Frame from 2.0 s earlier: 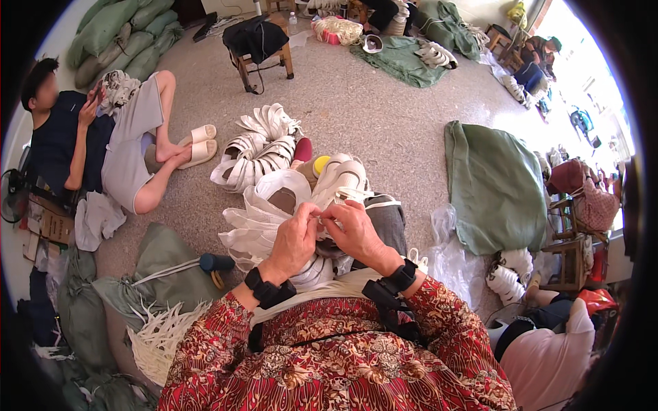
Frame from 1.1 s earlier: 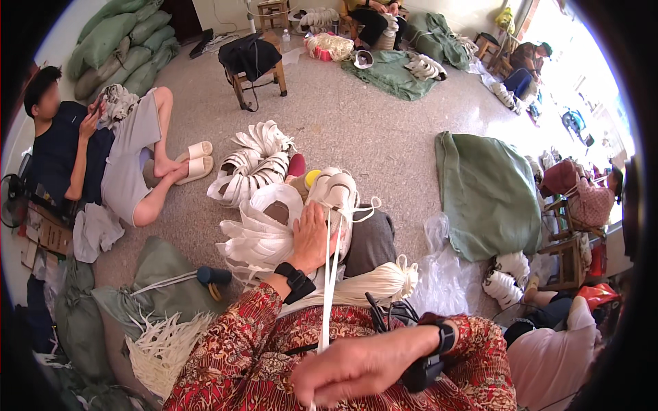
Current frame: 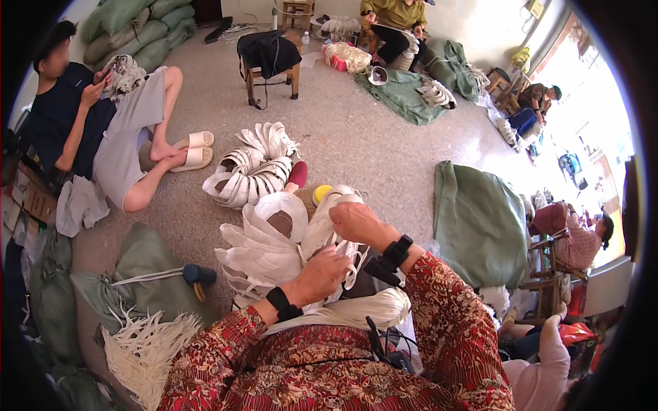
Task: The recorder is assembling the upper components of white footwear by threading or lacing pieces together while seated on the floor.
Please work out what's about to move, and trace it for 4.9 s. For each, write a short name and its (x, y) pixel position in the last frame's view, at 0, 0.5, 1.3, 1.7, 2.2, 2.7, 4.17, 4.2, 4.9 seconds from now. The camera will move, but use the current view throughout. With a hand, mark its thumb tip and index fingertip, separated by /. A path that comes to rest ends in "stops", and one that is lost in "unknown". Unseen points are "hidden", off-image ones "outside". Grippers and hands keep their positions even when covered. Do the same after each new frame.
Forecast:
white shoelace: (344, 250) (340, 247) (350, 251) (347, 258) (328, 262) (312, 281) (346, 277) (346, 277) (331, 262)
left hand: (344, 268)/(346, 264) (346, 271)/(346, 267) (343, 269)/(343, 265) (345, 266)/(345, 262) (328, 297)/(329, 298) (283, 324)/(287, 338) (336, 290)/(328, 289) (335, 291)/(327, 290) (339, 294)/(332, 296)
right hand: (332, 217)/(333, 215) (340, 220)/(340, 218) (359, 230)/(356, 227) (358, 242)/(358, 244) (345, 237)/(350, 233) (349, 238)/(350, 232) (390, 256)/(382, 257) (387, 254)/(379, 254) (353, 222)/(356, 225)

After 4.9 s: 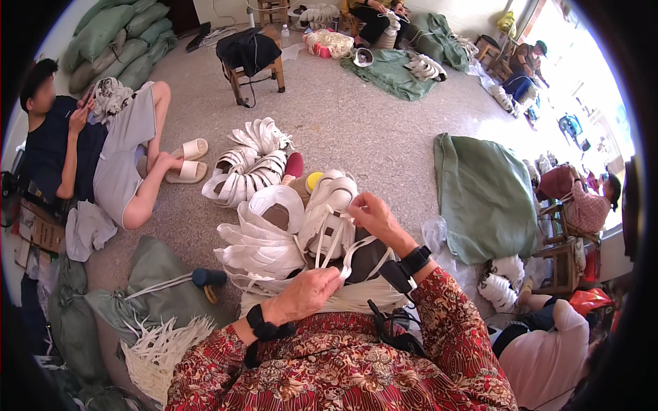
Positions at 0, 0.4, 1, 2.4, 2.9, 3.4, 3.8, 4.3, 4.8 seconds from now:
white shoelace: (333, 249) (332, 261) (338, 264) (341, 257) stops
left hand: (342, 282)/(336, 283) (338, 299)/(336, 313) (345, 314)/(343, 328) (373, 304)/(369, 315) (367, 297)/(365, 308) (363, 296)/(362, 307) (366, 297)/(363, 305) (363, 298)/(359, 307) (371, 303)/(365, 311)
right hand: (352, 207)/(356, 209) (338, 199)/(354, 196) (336, 194)/(347, 184) (350, 216)/(351, 215) (346, 215)/(350, 213) (345, 211)/(353, 220) (338, 208)/(339, 206) (335, 207)/(338, 203) (337, 187)/(350, 176)

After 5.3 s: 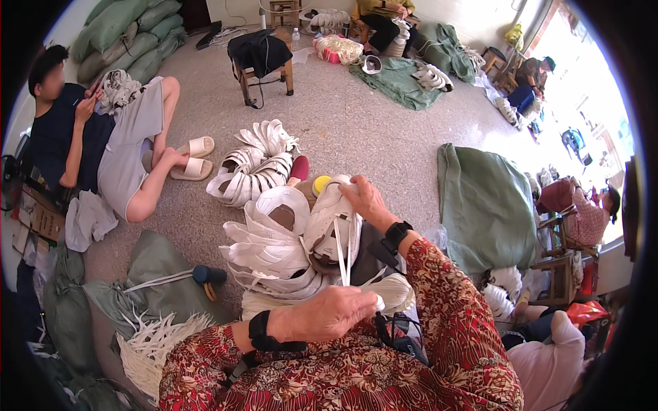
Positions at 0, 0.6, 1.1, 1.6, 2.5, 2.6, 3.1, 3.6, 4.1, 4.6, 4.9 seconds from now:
white shoelace: (343, 259) (342, 258) (339, 258) (348, 252) (333, 224) (331, 223) (356, 229) (317, 224) stops
left hand: (373, 313)/(368, 310) (370, 310)/(360, 305) (351, 311)/(343, 309) (348, 289)/(349, 284) (250, 222)/(251, 231) (238, 216)/(239, 221) (349, 244)/(343, 238) (349, 241)/(344, 228) stops
right hand: (344, 188)/(354, 180) (345, 250)/(334, 255) (347, 234)/(338, 230) (346, 236)/(337, 240) (470, 252)/(466, 265) (482, 260)/(477, 271) (508, 278)/(502, 280) (364, 241)/(361, 243) (360, 230)/(361, 233) stops

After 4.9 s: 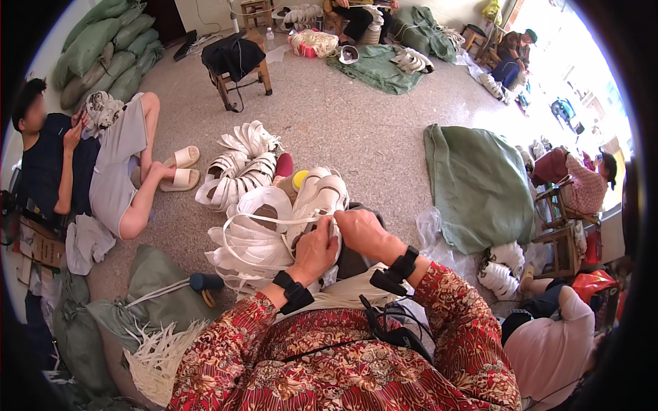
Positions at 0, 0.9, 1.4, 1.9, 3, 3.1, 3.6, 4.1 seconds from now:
white shoelace: (300, 220) (300, 220) (287, 225) (320, 218) (300, 227) (300, 224) (322, 218) (335, 211)
left hand: (335, 237)/(331, 220) (331, 228)/(335, 220) (191, 243)/(199, 240) (316, 237)/(312, 226) (258, 339)/(254, 338) (267, 323)/(262, 317) (308, 221)/(315, 210) (297, 222)/(301, 215)
right hand: (344, 225)/(344, 222) (337, 232)/(344, 230) (337, 233)/(342, 220) (339, 230)/(343, 229) (332, 232)/(334, 209) (334, 232)/(337, 210) (335, 233)/(335, 216) (383, 192)/(372, 195)

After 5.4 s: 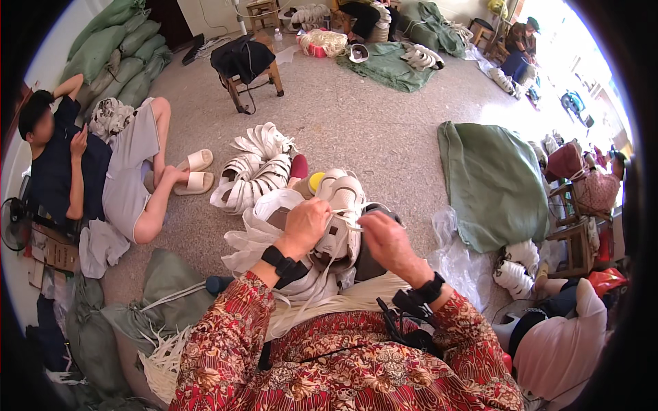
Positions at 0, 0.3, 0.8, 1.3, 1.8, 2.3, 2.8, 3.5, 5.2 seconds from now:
white shoelace: (345, 218) (336, 214) (329, 216) (377, 239) (342, 225) (341, 223) (355, 244) (355, 244) (397, 228)
left hand: (328, 212)/(325, 212) (326, 226)/(327, 213) (319, 221)/(322, 216) (326, 224)/(329, 210) (329, 228)/(333, 223) (329, 225)/(329, 221) (329, 224)/(329, 214) (334, 230)/(326, 226) (340, 226)/(340, 223)
right hand: (368, 227)/(363, 219) (343, 229)/(343, 225) (336, 230)/(339, 228) (466, 278)/(469, 284) (363, 241)/(367, 237) (357, 239)/(364, 239) (384, 274)/(389, 273) (380, 271)/(389, 275) (518, 230)/(512, 229)

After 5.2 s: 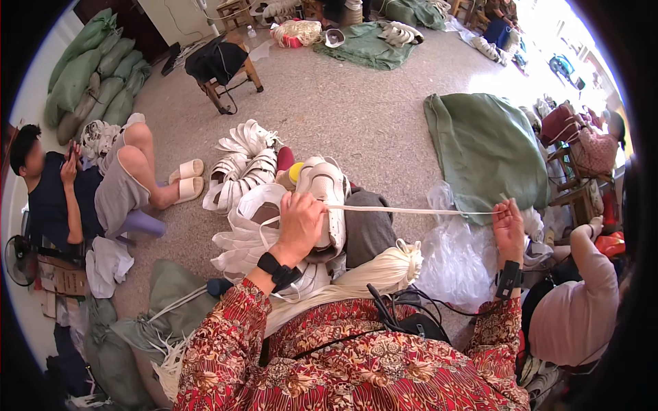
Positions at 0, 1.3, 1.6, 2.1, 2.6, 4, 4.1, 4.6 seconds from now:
white shoelace: (380, 210) (321, 211) (320, 211) (320, 212) (288, 220) (322, 212) (314, 215) (292, 221)
white shoe upper: (323, 209) (323, 196) (319, 196) (316, 196) (313, 207) (316, 201) (317, 204) (314, 207)
left hand: (321, 215)/(321, 212) (327, 224)/(331, 216) (320, 226)/(325, 220) (319, 229)/(324, 232) (257, 262)/(258, 261) (308, 224)/(311, 220) (287, 233)/(291, 230) (261, 280)/(256, 269)
right hand: (513, 198)/(505, 197) (342, 225)/(341, 222) (335, 220)/(339, 217) (326, 236)/(333, 222) (339, 215)/(343, 201) (332, 227)/(338, 221) (336, 226)/(342, 221) (333, 227)/(334, 205)

